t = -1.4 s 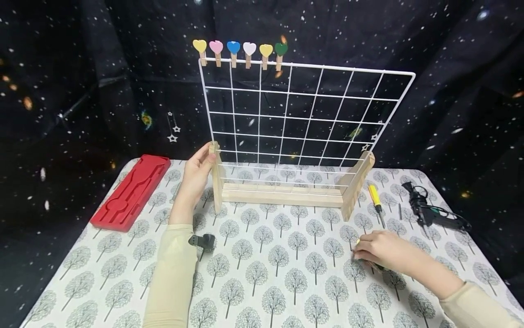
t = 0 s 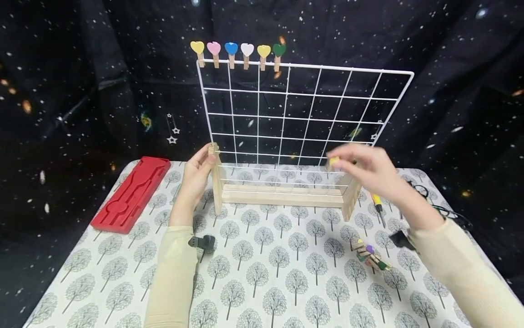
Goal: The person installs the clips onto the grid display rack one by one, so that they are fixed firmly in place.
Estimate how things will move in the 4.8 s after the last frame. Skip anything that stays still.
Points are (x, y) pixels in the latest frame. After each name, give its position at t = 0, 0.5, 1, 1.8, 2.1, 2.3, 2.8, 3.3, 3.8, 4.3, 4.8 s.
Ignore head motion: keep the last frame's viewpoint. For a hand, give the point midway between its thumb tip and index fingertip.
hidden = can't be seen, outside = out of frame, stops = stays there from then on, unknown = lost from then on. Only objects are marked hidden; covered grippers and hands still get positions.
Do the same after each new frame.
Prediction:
yellow heart clip: (332, 164) (303, 55) (294, 56) stops
purple heart clip: (368, 250) (368, 250) (368, 250) (368, 250) (368, 250) (368, 250) (368, 250) (365, 251) (369, 247) (372, 251) (350, 226)
right hand: (327, 163) (298, 54) (289, 52) (302, 62) (316, 150) (329, 198) (365, 242) (360, 247) (368, 243) (368, 244) (345, 220)

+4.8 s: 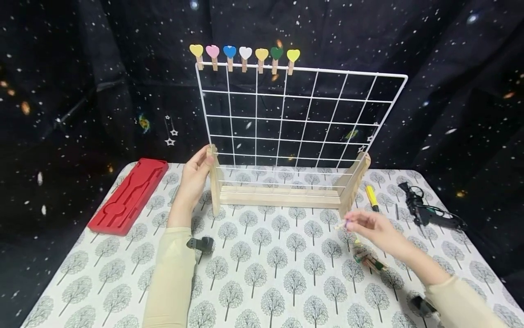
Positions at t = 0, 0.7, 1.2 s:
purple heart clip: (346, 225) (327, 64) (312, 58)
right hand: (342, 220) (326, 65) (312, 56)

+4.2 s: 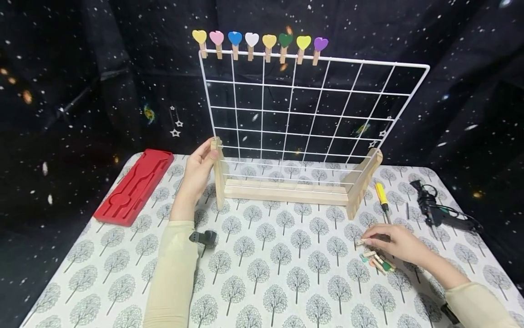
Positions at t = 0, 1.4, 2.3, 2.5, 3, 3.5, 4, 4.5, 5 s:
yellow heart clip: (362, 242) (364, 235) (360, 56) (349, 46) (337, 52) stops
right hand: (358, 239) (356, 229) (355, 57) (346, 46) (333, 49) (332, 49) (373, 110) (374, 230) (381, 266)

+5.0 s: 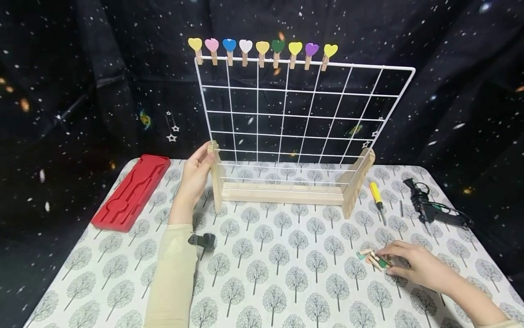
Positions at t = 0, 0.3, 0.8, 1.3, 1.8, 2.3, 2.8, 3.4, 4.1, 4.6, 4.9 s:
golden yellow heart clip: (386, 261) (386, 260) (383, 257) (382, 254) (381, 254) (376, 201) (363, 66) (346, 55) stops
right hand: (376, 261) (376, 258) (377, 255) (376, 252) (375, 251) (371, 198) (360, 61) (340, 46) (339, 53) (360, 131) (351, 203)

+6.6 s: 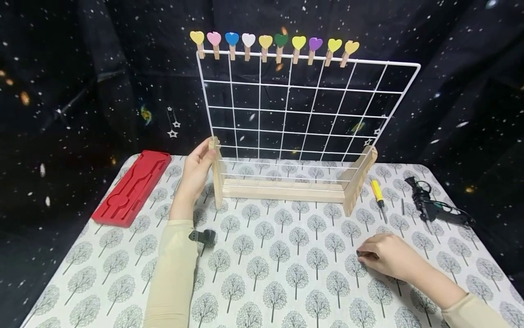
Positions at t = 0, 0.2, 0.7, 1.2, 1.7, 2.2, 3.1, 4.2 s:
teal heart clip: (361, 254) (361, 254) (364, 248) (351, 169) (379, 46) (364, 53) stops
right hand: (353, 253) (354, 251) (356, 243) (349, 167) (377, 45) (364, 47) (373, 46) (372, 256)

